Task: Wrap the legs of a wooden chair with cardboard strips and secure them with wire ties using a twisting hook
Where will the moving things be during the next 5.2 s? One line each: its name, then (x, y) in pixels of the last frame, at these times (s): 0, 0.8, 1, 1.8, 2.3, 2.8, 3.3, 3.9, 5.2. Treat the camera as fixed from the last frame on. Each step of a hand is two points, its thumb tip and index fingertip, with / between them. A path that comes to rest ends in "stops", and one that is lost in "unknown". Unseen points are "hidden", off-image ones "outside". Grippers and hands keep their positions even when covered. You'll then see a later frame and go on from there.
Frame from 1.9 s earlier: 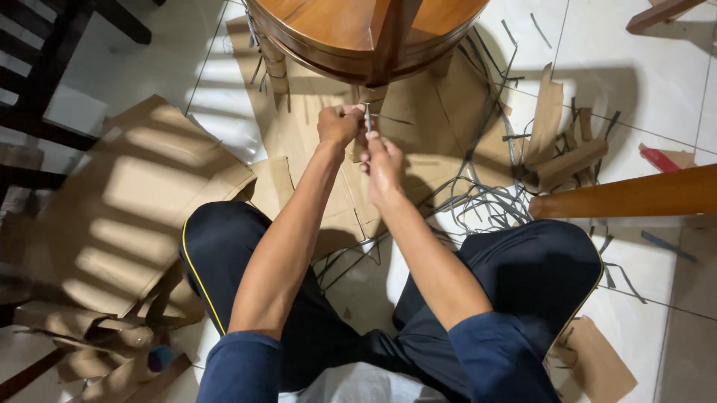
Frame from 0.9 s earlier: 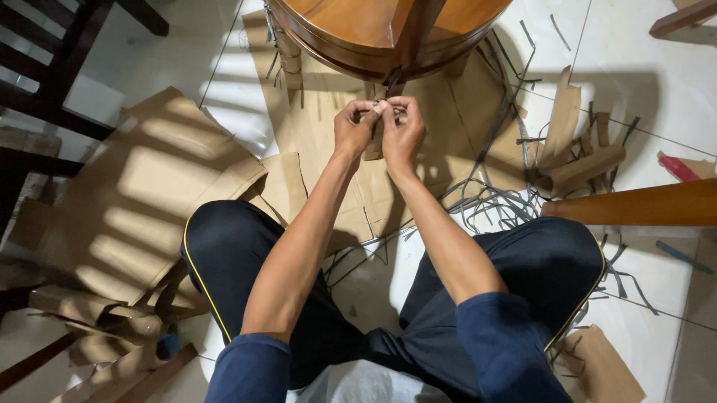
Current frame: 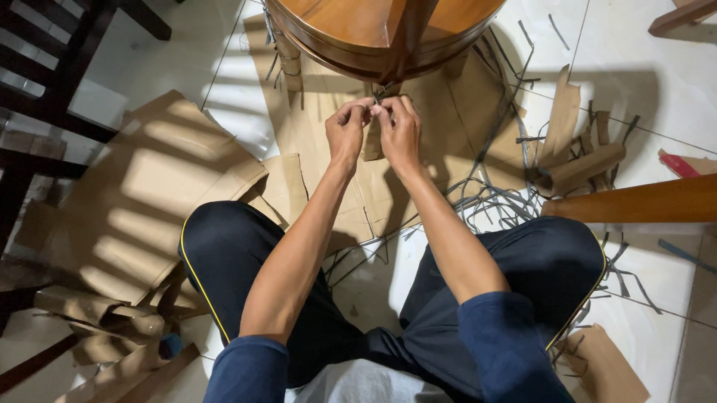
gray tie strip: (378, 97) (377, 100) (379, 99) hidden hidden hidden hidden (384, 83) (384, 83)
gray tie strip: hidden hidden hidden hidden hidden hidden (527, 303) (574, 300) (445, 121)
left hand: (369, 106)/(371, 99) (363, 100)/(362, 98) (361, 100)/(359, 98) (389, 160)/(389, 154) (426, 205)/(426, 200) (422, 221)/(422, 217) (413, 218)/(412, 213) (422, 212)/(421, 208) (377, 120)/(363, 107)
right hand: (378, 108)/(379, 107) (401, 103)/(394, 105) (403, 105)/(396, 106) unknown

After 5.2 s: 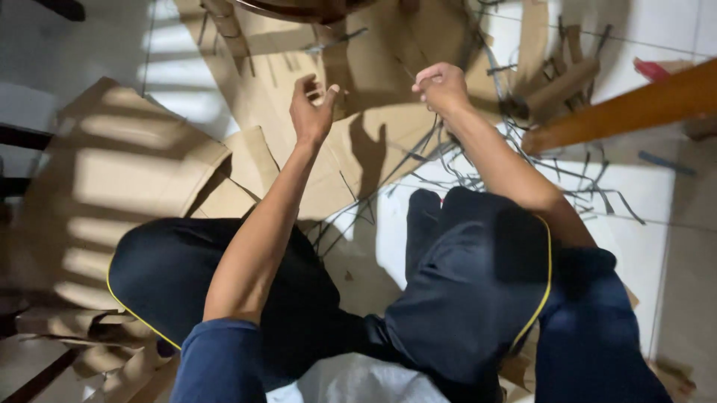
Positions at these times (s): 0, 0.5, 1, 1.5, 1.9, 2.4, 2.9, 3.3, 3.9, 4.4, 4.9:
gray tie strip: (412, 76) (368, 111) (334, 92) (314, 76) (316, 61) (319, 78) (305, 78) (296, 60) (309, 69) (331, 77) (334, 76)
left hand: (337, 88)/(319, 76) (339, 89)/(331, 70) (335, 90)/(323, 69) (304, 63)/(304, 63) (311, 82)/(312, 83) (318, 104)/(322, 101) (294, 95)/(297, 98) (271, 77)/(275, 78) (278, 83)/(281, 84) (339, 87)/(341, 92) (327, 76)/(335, 71)
right hand: (424, 85)/(419, 79) (367, 78)/(367, 78) (323, 83)/(337, 79) (330, 77)/(339, 77) (382, 51)/(375, 51) (373, 73)/(369, 70) (398, 76)/(399, 81) (386, 58)/(377, 46) (358, 76)/(352, 81) (338, 75)/(327, 72) (343, 80)/(334, 79)

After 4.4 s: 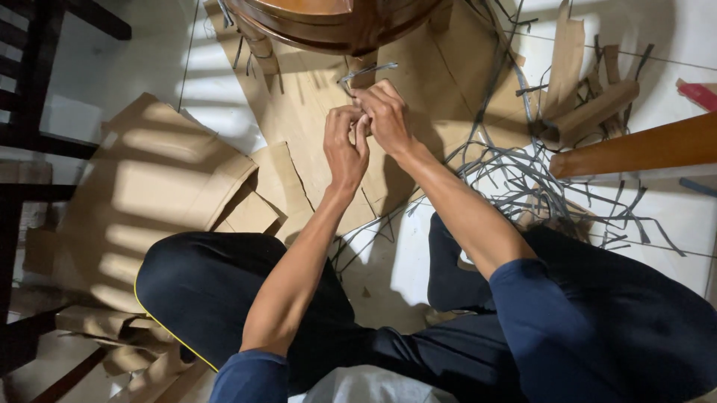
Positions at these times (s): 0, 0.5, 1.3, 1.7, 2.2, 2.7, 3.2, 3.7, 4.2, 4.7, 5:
gray tie strip: (356, 103) (358, 101) (361, 100) (356, 91) (362, 89) (359, 95) (361, 94) (355, 102) (357, 98) stops
left hand: (364, 114)/(365, 119) (352, 100)/(360, 96) (355, 101)/(355, 99) (316, 93)/(317, 93) (344, 91)/(341, 95) (361, 101)/(349, 100) (349, 95)/(346, 97) (354, 95)/(352, 91) (356, 99)/(349, 94) stops
right hand: (363, 99)/(352, 96) (367, 105)/(359, 104) (363, 103)/(365, 105) (392, 90)/(391, 92) (389, 98)/(392, 89) (367, 98)/(375, 95) (373, 95)/(374, 97) (355, 110)/(352, 110) (363, 100)/(364, 96) (360, 95)/(359, 91) (358, 95)/(354, 92)

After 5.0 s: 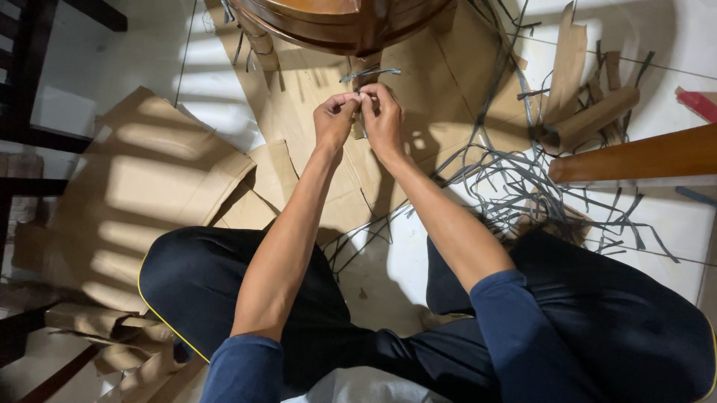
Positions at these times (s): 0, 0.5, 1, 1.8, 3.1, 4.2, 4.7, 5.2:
gray tie strip: hidden hidden hidden hidden hidden (533, 281) (615, 234) (456, 164)
left hand: (362, 100)/(359, 97) (358, 98)/(357, 97) (354, 96)/(350, 89) (347, 93)/(346, 92) (419, 161)/(416, 155) (450, 212)/(453, 205) (552, 191)/(557, 180) (459, 128)/(452, 139)
right hand: (364, 95)/(360, 93) (361, 105)/(356, 94) (362, 99)/(358, 93) (384, 86)/(376, 89) (551, 141)/(547, 142) (534, 291)/(533, 291) (649, 262)/(639, 264) (479, 168)/(479, 167)

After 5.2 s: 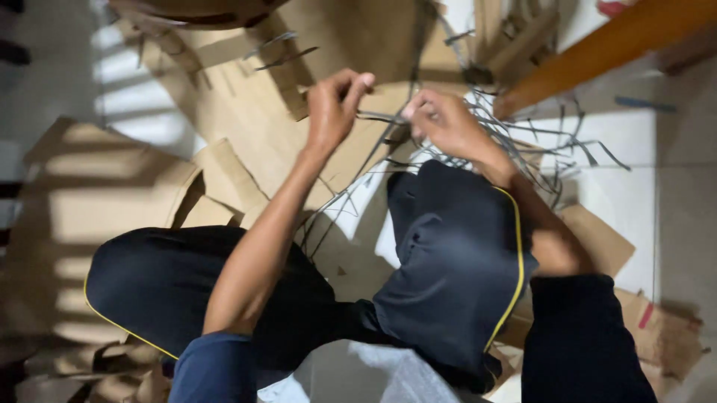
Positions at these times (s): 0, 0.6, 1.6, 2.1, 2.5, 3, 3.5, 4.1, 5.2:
gray tie strip: (383, 118) (326, 74) (304, 123) (293, 106) (292, 109) (294, 105) (291, 105) (288, 97) (294, 101)
left hand: (371, 80)/(371, 94) (299, 108)/(270, 83) (270, 99)/(274, 91) (278, 104)/(283, 110) (292, 110)/(293, 110) (294, 103)/(294, 105) (287, 101)/(288, 99) (292, 104)/(293, 111) (289, 108)/(287, 117)
right hand: (407, 117)/(408, 116) (350, 93)/(345, 88) (286, 113)/(302, 112) (309, 96)/(304, 97) (296, 114)/(295, 115) (299, 112)/(295, 115) (293, 106)/(292, 112) (289, 91)/(284, 86) (302, 95)/(304, 95)

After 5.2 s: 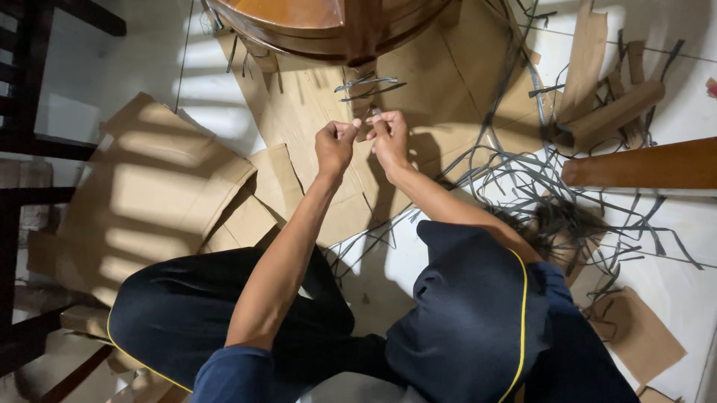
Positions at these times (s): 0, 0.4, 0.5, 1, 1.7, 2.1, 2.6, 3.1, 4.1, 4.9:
left hand: (358, 123)/(353, 131) (347, 122)/(346, 129) (342, 122)/(341, 131) (355, 114)/(346, 122) (351, 114)/(360, 122) (345, 116)/(352, 121) (354, 118)/(349, 121) (355, 111)/(357, 118) (348, 114)/(350, 120) (357, 127)/(362, 129)
right hand: (376, 116)/(377, 116) (388, 104)/(386, 104) (387, 100)/(383, 97) (389, 96)/(388, 97) (372, 110)/(380, 94) (374, 107)/(375, 112) (380, 106)/(381, 101) (377, 106)/(378, 101) (374, 114)/(370, 112) (371, 104)/(372, 119)

